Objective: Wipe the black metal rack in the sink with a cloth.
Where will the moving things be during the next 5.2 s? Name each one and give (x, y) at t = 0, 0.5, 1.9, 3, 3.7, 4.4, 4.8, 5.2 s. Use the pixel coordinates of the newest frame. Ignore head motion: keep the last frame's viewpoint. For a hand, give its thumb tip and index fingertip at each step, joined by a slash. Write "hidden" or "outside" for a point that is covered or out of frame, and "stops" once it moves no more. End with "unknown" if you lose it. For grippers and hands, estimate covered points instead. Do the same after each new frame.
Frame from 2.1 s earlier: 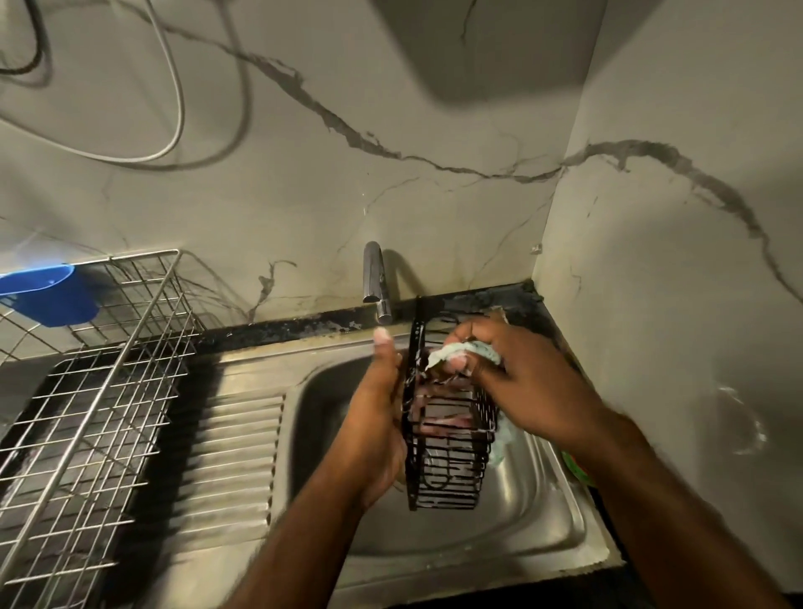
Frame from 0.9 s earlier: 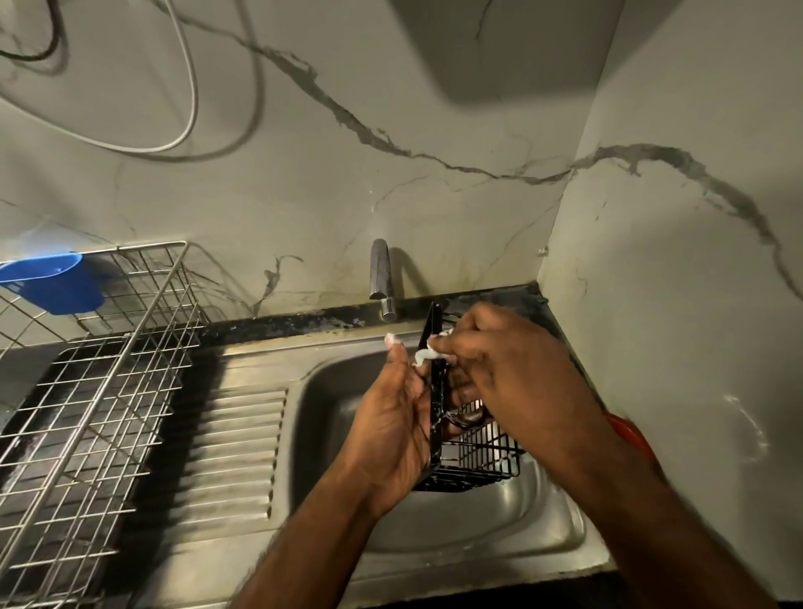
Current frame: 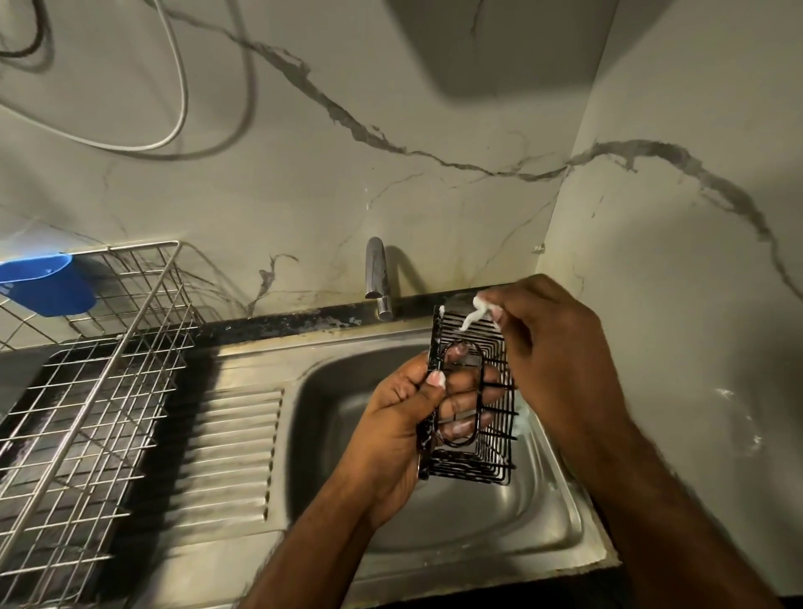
black wire basket rack: (472, 398) (459, 390) (431, 383) (435, 393) (417, 391) (422, 400) (426, 386) (426, 393)
pale green cloth: (481, 313) (491, 338) (493, 397) (443, 375) (423, 407) (428, 406) (439, 379) (425, 338)
left hand: (443, 371)/(473, 351) (428, 362)/(455, 341) (392, 352)/(417, 328) (408, 362)/(426, 339) (380, 353)/(397, 334) (369, 356)/(393, 335) (363, 368)/(381, 339) (354, 368)/(366, 363)
right hand: (499, 318)/(475, 298) (508, 345)/(488, 319) (511, 384)/(474, 367) (462, 369)/(439, 358) (443, 414)/(417, 400) (452, 416)/(424, 407) (457, 386)/(438, 360) (454, 355)/(430, 331)

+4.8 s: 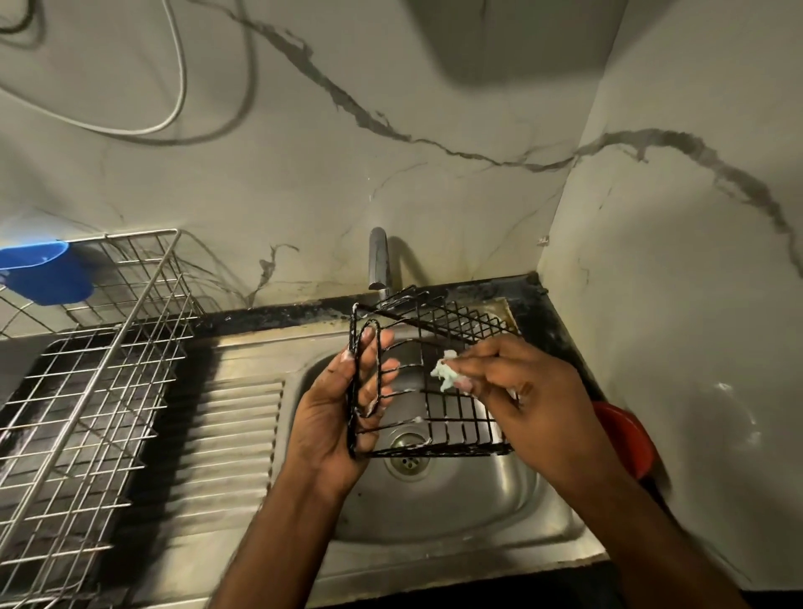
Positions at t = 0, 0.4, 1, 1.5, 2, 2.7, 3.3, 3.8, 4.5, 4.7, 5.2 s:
black wire basket rack: (433, 379) (432, 386) (429, 366) (422, 365) (417, 365) (417, 361) (415, 362) (413, 358) (410, 351) stops
pale green cloth: (447, 372) (433, 330) (373, 367) (397, 385) (417, 333) (440, 296) (448, 285) (481, 338) (495, 328) (451, 327) (419, 359)
left hand: (370, 360)/(386, 331) (360, 360)/(372, 355) (327, 368)/(349, 367) (319, 362)/(343, 371) (309, 356)/(331, 367) (311, 351)/(335, 373) (308, 352)/(335, 372) (309, 352)/(336, 370) (311, 350)/(332, 360) (316, 349)/(334, 355) (317, 348)/(341, 352)
right hand: (465, 379)/(446, 353) (462, 347)/(438, 322) (428, 420)/(372, 381) (436, 428)/(397, 417) (463, 356)/(429, 335) (470, 326)/(453, 289) (479, 319)/(451, 285) (496, 358)/(477, 323) (519, 342)/(502, 309) (457, 387)/(437, 342) (472, 398)/(424, 378)

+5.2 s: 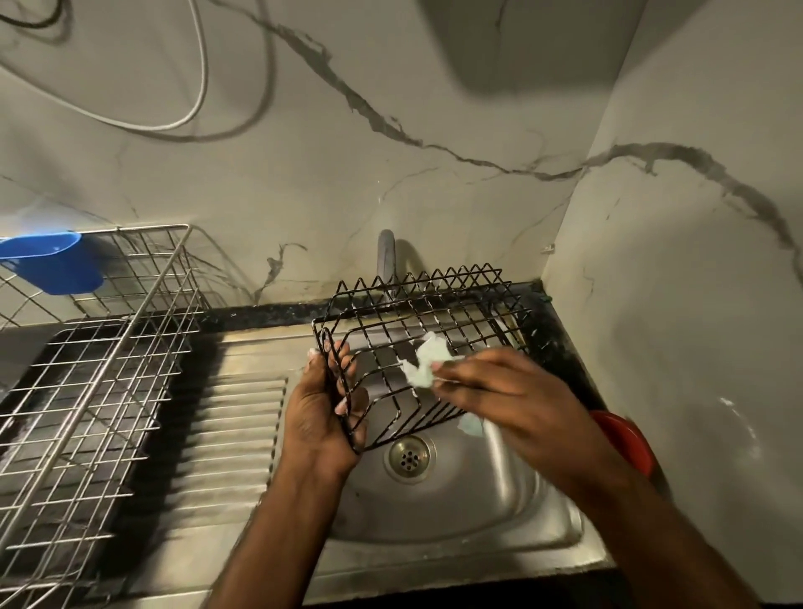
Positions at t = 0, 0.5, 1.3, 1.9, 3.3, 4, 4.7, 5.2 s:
black wire basket rack: (420, 349) (424, 347) (420, 355) (448, 382) (436, 381) (446, 380) (452, 394) (447, 364)
pale green cloth: (428, 359) (490, 333) (481, 291) (492, 277) (469, 312) (502, 293) (463, 331) (502, 344)
left hand: (326, 345)/(350, 350) (326, 338)/(346, 338) (320, 336)/(335, 347) (349, 335)/(372, 356) (356, 327)/(381, 350) (378, 331)/(405, 358) (394, 331)/(412, 373) (381, 331)/(404, 373)
right hand: (479, 398)/(432, 377) (515, 360)/(487, 331) (500, 343)/(477, 300) (530, 310)/(498, 279) (500, 317)/(478, 276) (506, 295)/(514, 259) (501, 342)/(459, 333) (520, 329)/(501, 305)

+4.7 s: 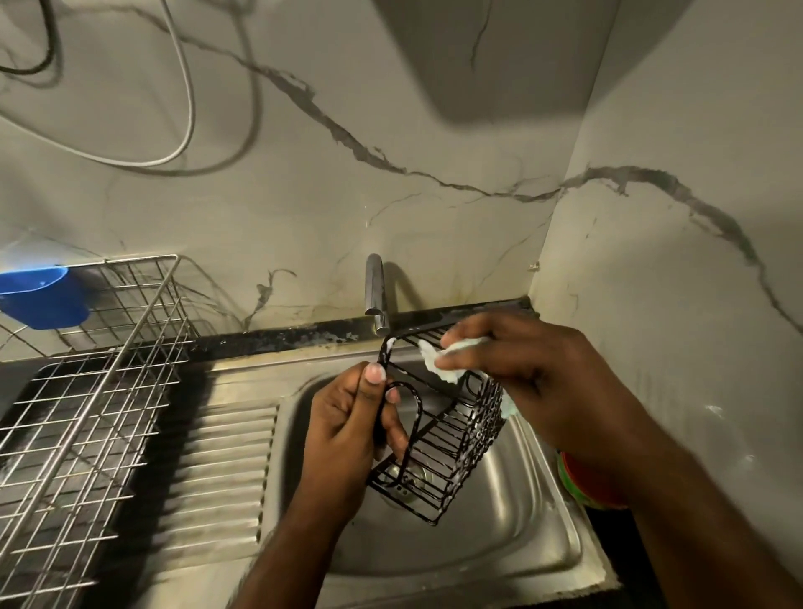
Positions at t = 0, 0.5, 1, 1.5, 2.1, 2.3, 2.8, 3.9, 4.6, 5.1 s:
black wire basket rack: (439, 421) (432, 392) (441, 411) (425, 398) (400, 372) (403, 370) (408, 370) (409, 375) (400, 373) (388, 395)
pale green cloth: (447, 358) (487, 367) (516, 357) (540, 325) (431, 357) (465, 355) (514, 329) (410, 374) (412, 384) (434, 415)
left hand: (379, 360)/(399, 401) (366, 361)/(390, 402) (353, 362)/(371, 414) (305, 352)/(330, 389) (297, 358)/(312, 388) (286, 362)/(301, 393) (288, 361)/(308, 398) (299, 362)/(316, 390) (291, 377)/(305, 398) (292, 388)/(303, 384)
right hand: (485, 367)/(442, 360) (505, 351)/(485, 329) (525, 320)/(503, 307) (549, 322)/(537, 308) (462, 384)/(426, 370) (505, 374)/(470, 358) (541, 329)/(514, 316) (432, 405)/(392, 386) (418, 425)/(390, 375) (449, 418)/(442, 407)

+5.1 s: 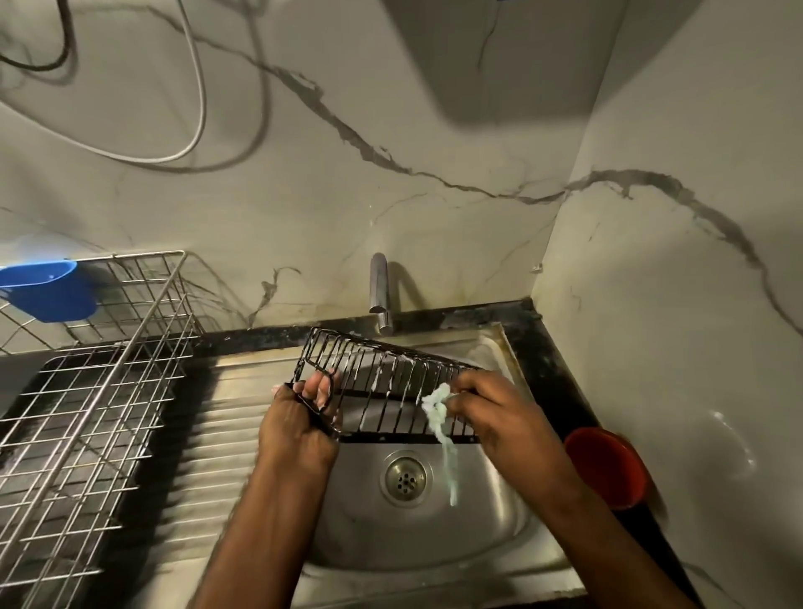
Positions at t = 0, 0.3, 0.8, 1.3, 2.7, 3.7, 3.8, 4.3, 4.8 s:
black wire basket rack: (391, 392) (399, 389) (392, 379) (384, 397) (440, 360) (475, 412) (477, 416) (429, 414) (406, 429)
pale green cloth: (438, 412) (480, 390) (434, 385) (451, 392) (461, 316) (395, 342) (399, 355) (419, 338) (402, 353)
left hand: (297, 383)/(309, 379) (298, 380)/(315, 372) (283, 379)/(305, 363) (289, 371)/(328, 355) (386, 377)/(384, 375) (391, 367)/(398, 399) (390, 373)/(399, 399) (413, 365)/(418, 389) (408, 387)/(418, 394)
right hand: (453, 414)/(446, 403) (504, 393)/(485, 393) (442, 422)/(423, 406) (472, 390)/(457, 375) (491, 306)/(459, 272) (403, 339)/(394, 322) (406, 350)/(393, 340) (431, 339)/(420, 322) (407, 355)/(388, 346)

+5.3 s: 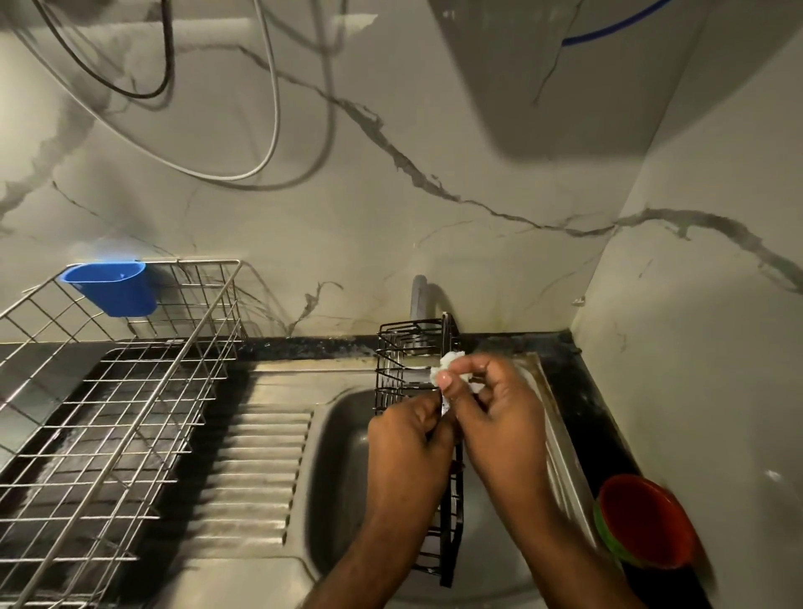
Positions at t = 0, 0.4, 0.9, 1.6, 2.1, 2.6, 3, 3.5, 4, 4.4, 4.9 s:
black wire basket rack: (429, 446) (442, 446) (463, 461) (489, 482) (473, 481) (479, 476) (481, 466) (485, 443) (467, 424) (468, 440) (453, 436)
pale green cloth: (449, 370) (453, 371) (468, 369) (479, 380) (479, 406) (505, 399) (489, 406) (498, 406) (508, 448) (494, 397) (523, 456)
left hand: (450, 409)/(464, 418) (455, 406)/(467, 413) (475, 416)/(485, 414) (480, 337)/(450, 365) (477, 358)/(429, 368) (472, 352)/(434, 357) (481, 334)/(436, 350) (459, 312)/(427, 346) (416, 300)/(386, 341) (414, 315)/(388, 359) (405, 333)/(393, 370)
right hand: (442, 372)/(448, 361) (440, 374)/(453, 363) (451, 374)/(466, 359) (462, 382)/(468, 367) (491, 419)/(489, 441) (507, 400)/(488, 375) (476, 387)/(471, 398) (485, 381)/(472, 369) (532, 405)/(508, 396) (484, 400)/(463, 385) (518, 406)/(519, 416)

